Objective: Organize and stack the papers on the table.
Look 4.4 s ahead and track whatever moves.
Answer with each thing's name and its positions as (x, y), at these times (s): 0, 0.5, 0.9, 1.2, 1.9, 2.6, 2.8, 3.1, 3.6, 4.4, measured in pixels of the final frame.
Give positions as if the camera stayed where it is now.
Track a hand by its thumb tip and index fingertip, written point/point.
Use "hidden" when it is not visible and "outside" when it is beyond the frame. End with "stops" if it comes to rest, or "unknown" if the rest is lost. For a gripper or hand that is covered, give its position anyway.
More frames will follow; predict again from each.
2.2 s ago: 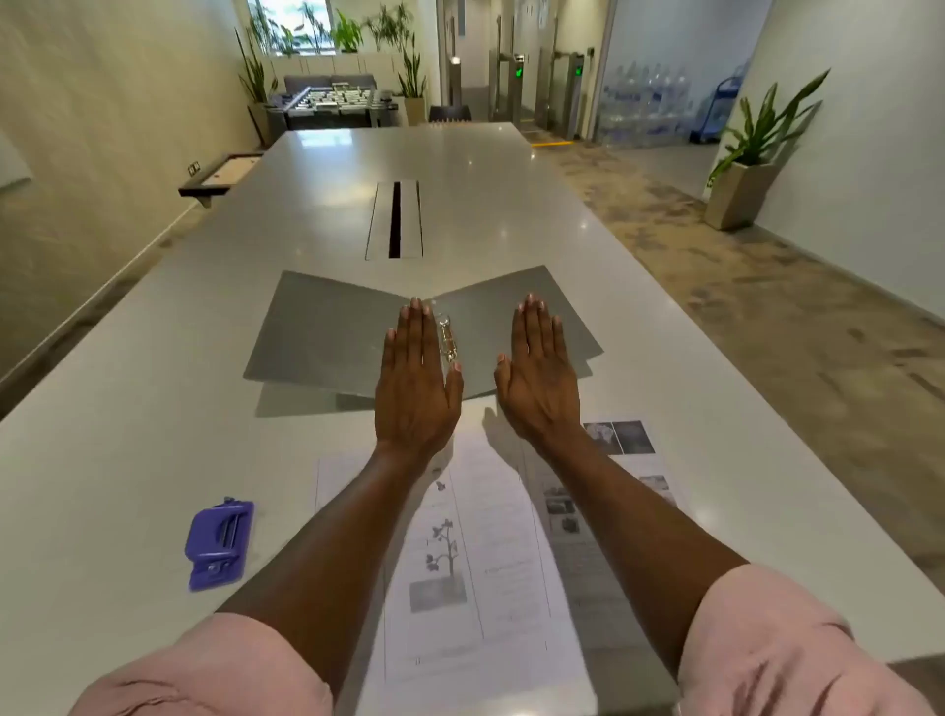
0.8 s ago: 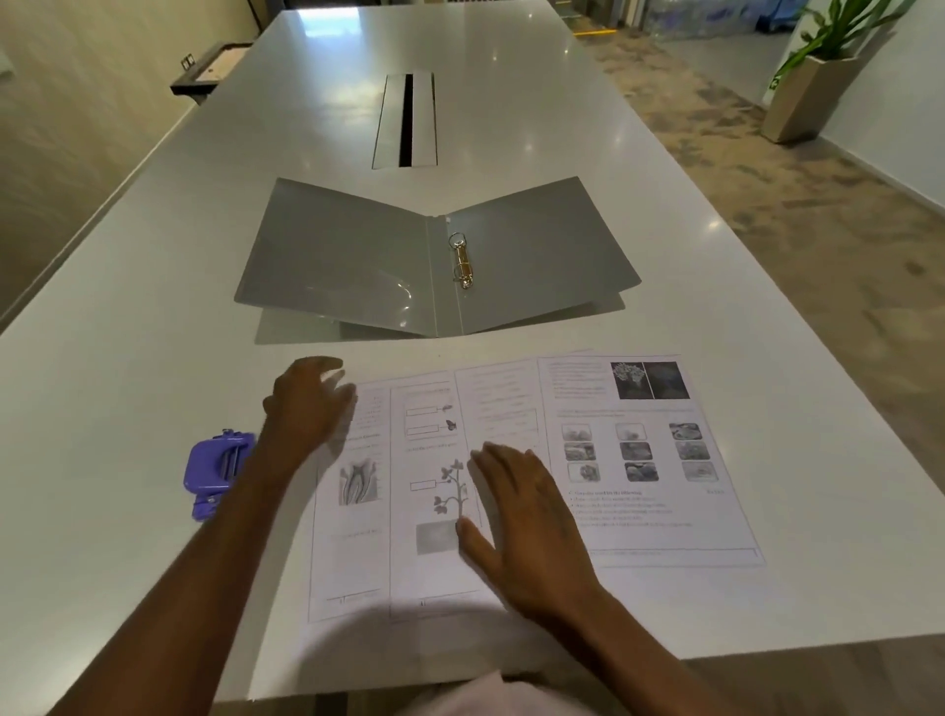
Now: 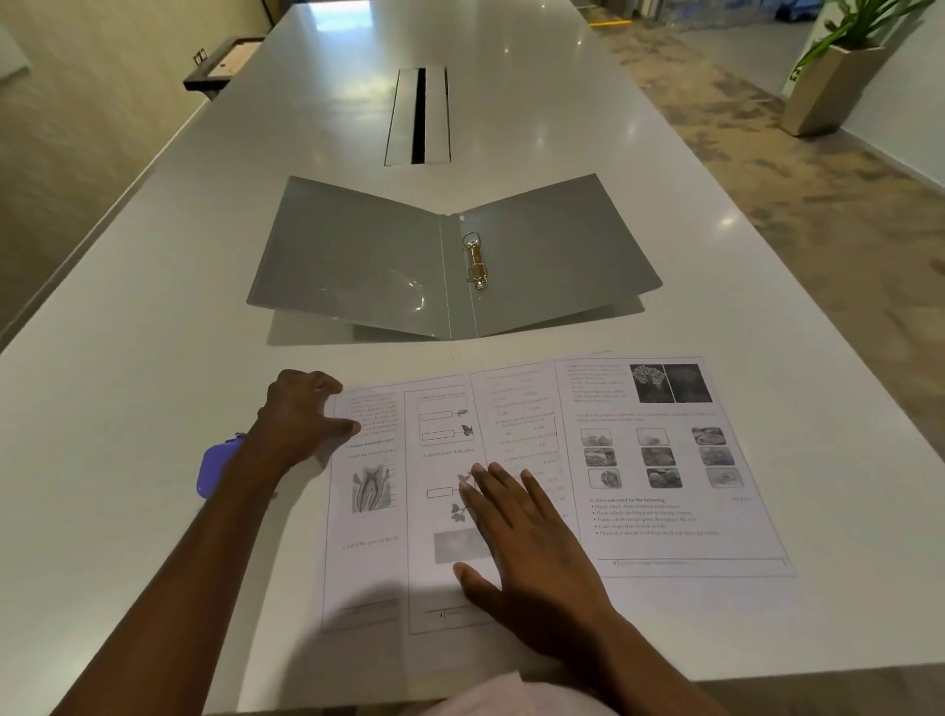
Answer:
stack of printed papers: (509, 495) (500, 494) (500, 492) (495, 494) (507, 501) (517, 495) (526, 493) (535, 490) (538, 486) (453, 474)
left hand: (359, 435)/(334, 395) (359, 432)/(339, 391) (347, 411)/(306, 378) (343, 454)/(351, 437) (379, 434)/(369, 407) (386, 435)/(387, 420) (392, 431)/(395, 415) (405, 425)/(408, 412) (395, 420)/(396, 407) (355, 424)/(374, 436)
right hand: (454, 558)/(463, 477) (455, 559)/(462, 477) (455, 558)/(462, 476) (466, 550)/(471, 472) (444, 558)/(435, 502) (655, 445)/(708, 426) (687, 467)/(762, 456) (696, 474)/(767, 457) (767, 445)/(770, 444) (516, 417)/(515, 416)

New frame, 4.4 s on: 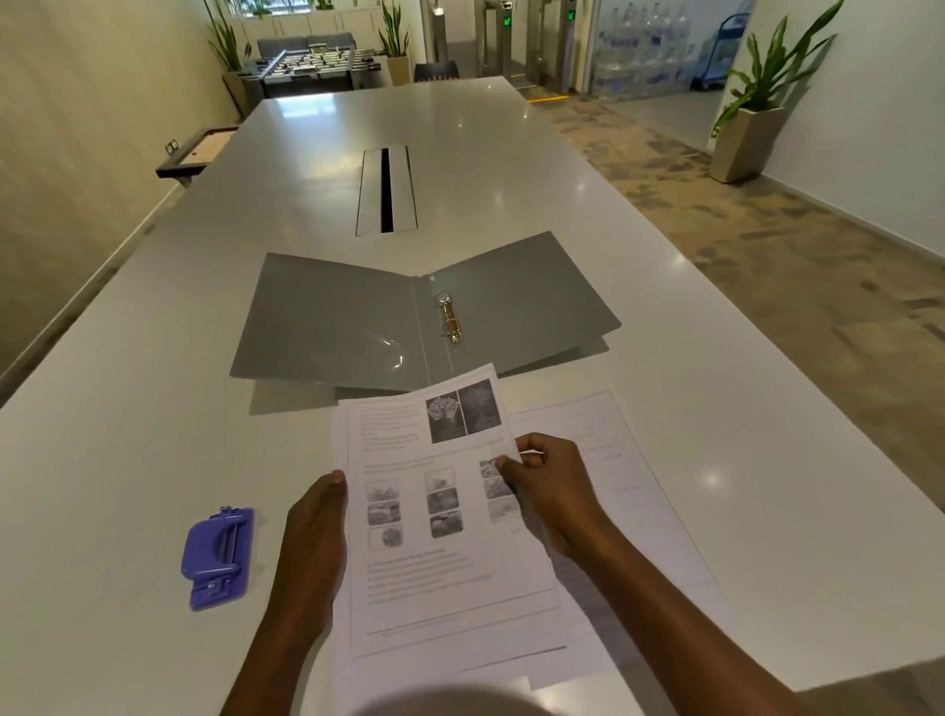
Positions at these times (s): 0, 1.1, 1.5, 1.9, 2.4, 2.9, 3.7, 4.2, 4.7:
stack of printed papers: (443, 524) (446, 532) (445, 530) (435, 529) (473, 502) (420, 530) (437, 457) (480, 383) (486, 376)
left hand: (343, 485)/(363, 495) (348, 489)/(350, 479) (348, 490)/(349, 479) (337, 490)/(338, 480) (341, 484)/(357, 489) (307, 473)/(350, 482) (348, 439)/(352, 410) (431, 393)/(423, 370) (445, 400)/(428, 379)
right hand: (500, 462)/(498, 461) (597, 505)/(657, 473) (614, 488)/(649, 476) (672, 430)/(674, 424) (564, 432)/(563, 427) (490, 459)/(484, 458) (488, 421)/(481, 411) (521, 393)/(526, 376) (526, 414)/(532, 397)

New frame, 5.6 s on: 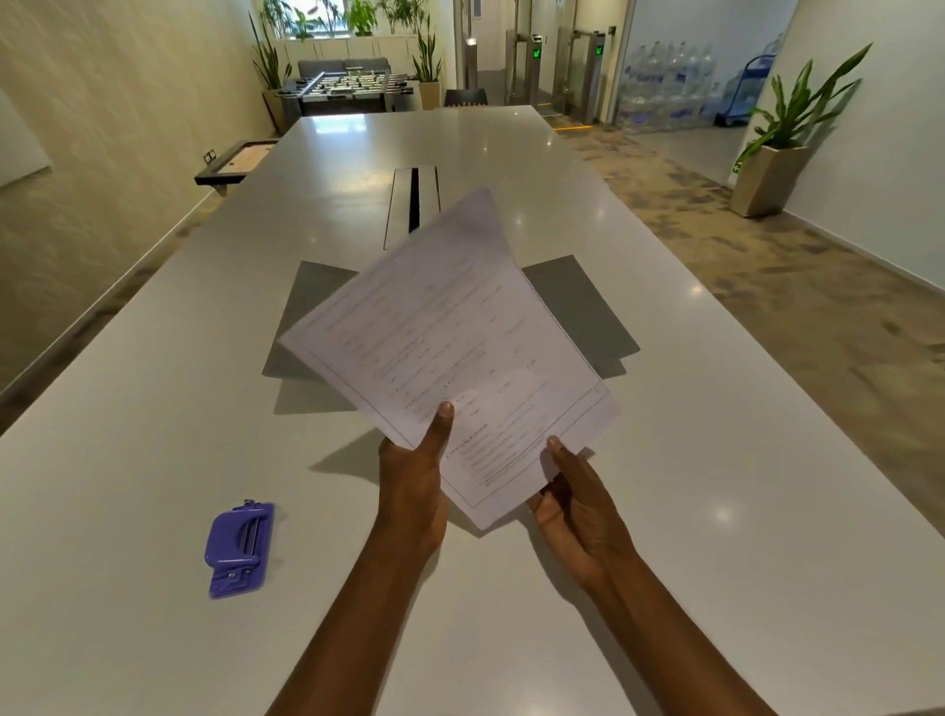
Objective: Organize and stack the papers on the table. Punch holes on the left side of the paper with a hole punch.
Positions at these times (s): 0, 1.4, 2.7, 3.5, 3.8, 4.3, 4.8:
stack of printed papers: (455, 354) (510, 419) (466, 400) (457, 513) (460, 533) (504, 527) (537, 514)
purple hole punch: (239, 548) (239, 548) (239, 548) (236, 546) (235, 545) (308, 534) (417, 523)
left hand: (456, 410)/(430, 380) (431, 442)/(423, 423) (331, 406)/(292, 336) (273, 476)/(281, 473) (217, 517)/(219, 558) (292, 515)/(297, 539) (407, 502)/(406, 525)
right hand: (540, 444)/(538, 410) (579, 456)/(588, 434) (510, 352)/(507, 346) (504, 490)/(500, 484) (502, 511)/(502, 503) (545, 508)/(543, 500) (579, 497)/(575, 488)

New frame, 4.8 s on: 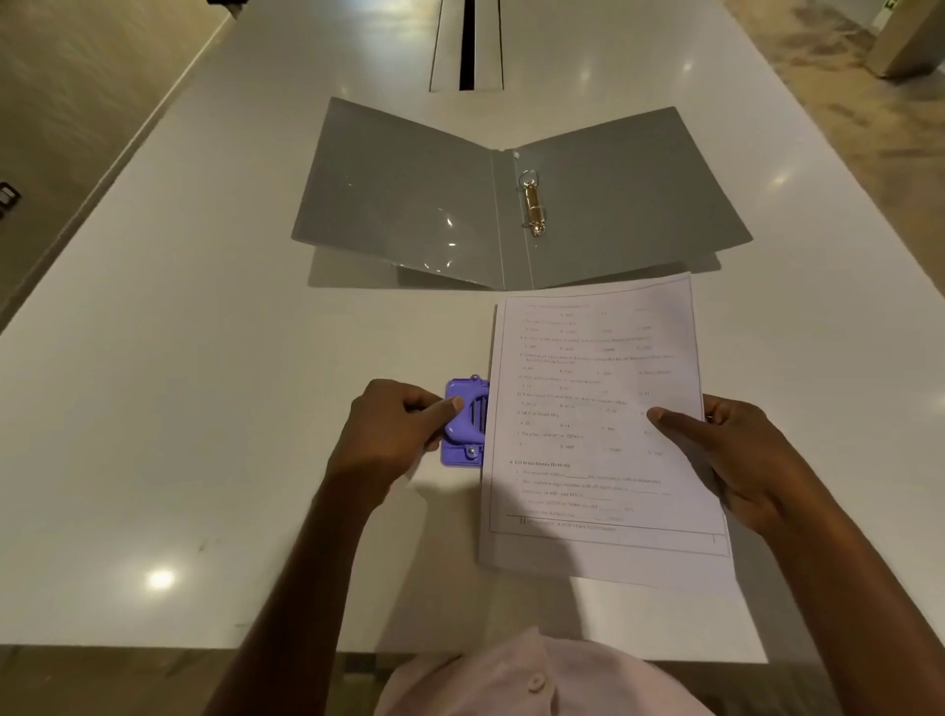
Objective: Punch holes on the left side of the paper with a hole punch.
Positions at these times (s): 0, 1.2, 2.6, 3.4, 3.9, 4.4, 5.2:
stack of printed papers: (598, 424) (607, 423) (577, 425) (577, 420) (579, 427) (578, 431) (575, 434)
left hand: (455, 397)/(453, 421) (461, 398)/(456, 420) (462, 395)/(452, 420) (464, 399)/(449, 417) (464, 398)/(449, 418) (466, 398)/(449, 417) (479, 409)/(451, 423)
right hand: (651, 412)/(646, 401) (657, 407)/(650, 399) (629, 405)/(621, 395) (625, 403)/(618, 391) (626, 408)/(620, 397) stops

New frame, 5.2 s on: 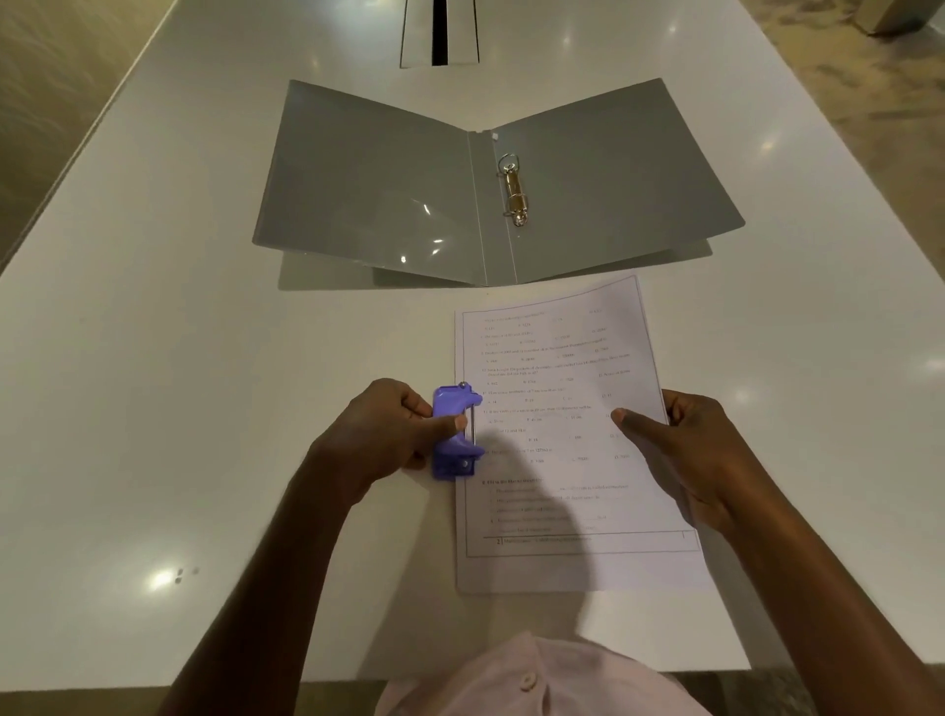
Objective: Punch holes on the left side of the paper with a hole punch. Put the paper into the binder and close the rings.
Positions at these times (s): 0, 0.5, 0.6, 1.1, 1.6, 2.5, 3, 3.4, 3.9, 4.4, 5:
stack of printed papers: (565, 437) (567, 432) (567, 432) (566, 431) (568, 432) (565, 429) (614, 435) (638, 426) (629, 430) (593, 399) (590, 248)
purple hole punch: (455, 431) (458, 430) (457, 430) (457, 429) (457, 430) (458, 428) (461, 430) (421, 426) (334, 427) (326, 422) (326, 422)
left hand: (464, 417)/(435, 433) (467, 418)/(443, 427) (466, 419)/(442, 429) (464, 418)/(439, 428) (460, 418)/(438, 422) (465, 413)/(429, 426) (453, 404)/(434, 425) (402, 413)/(396, 428) (311, 419)/(306, 425) (479, 357)/(497, 357) (515, 225)/(521, 220)
right hand: (620, 414)/(615, 397) (620, 408)/(612, 392) (617, 407)/(611, 391) (618, 404)/(614, 390) (618, 404)/(613, 390) (617, 406)/(610, 398) (670, 417)/(663, 410) (701, 414)/(686, 400) (691, 415)/(672, 400) (666, 383)/(645, 365) (668, 240)/(661, 234)

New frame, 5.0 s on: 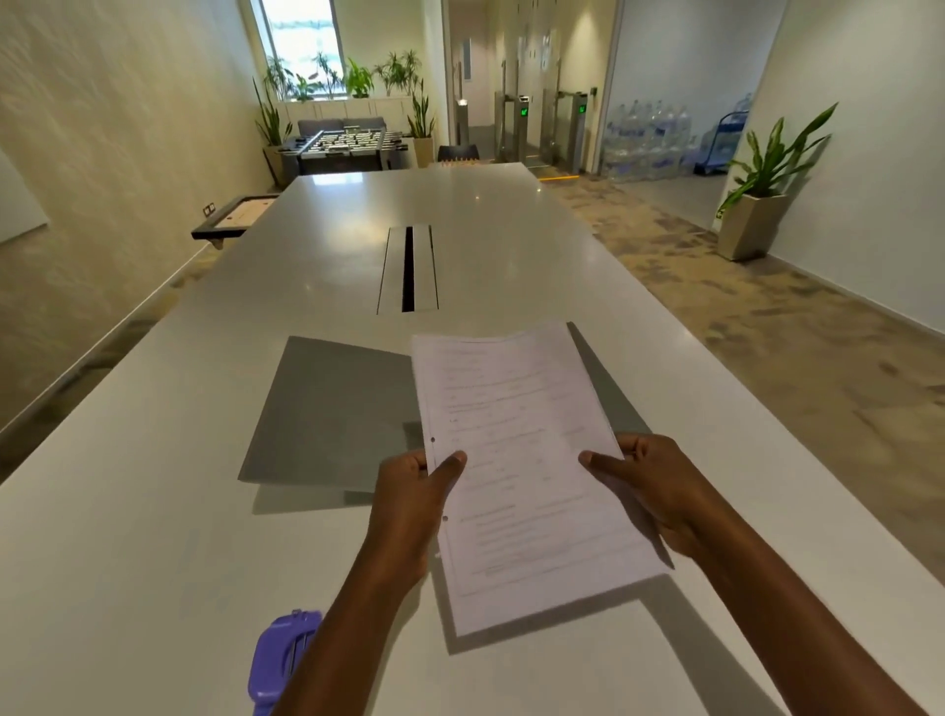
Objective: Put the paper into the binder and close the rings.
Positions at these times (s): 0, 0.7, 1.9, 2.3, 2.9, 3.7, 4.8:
stack of printed papers: (524, 469) (557, 411) (608, 555) (617, 556) (617, 556) (617, 556) (596, 554)
gray ring binder: (391, 418) (447, 417) (462, 567) (470, 574) stops
left hand: (462, 455)/(467, 449) (494, 458)/(448, 407) (528, 633)/(459, 542) (477, 513)/(468, 480) (484, 508)/(487, 519) (475, 497)/(466, 477) (521, 499)/(499, 467)
right hand: (585, 459)/(581, 453) (591, 418)/(593, 417) (661, 549)/(669, 548) (534, 496)/(529, 483) (493, 505)/(483, 504) (548, 515)/(554, 481) (630, 467)/(647, 481)

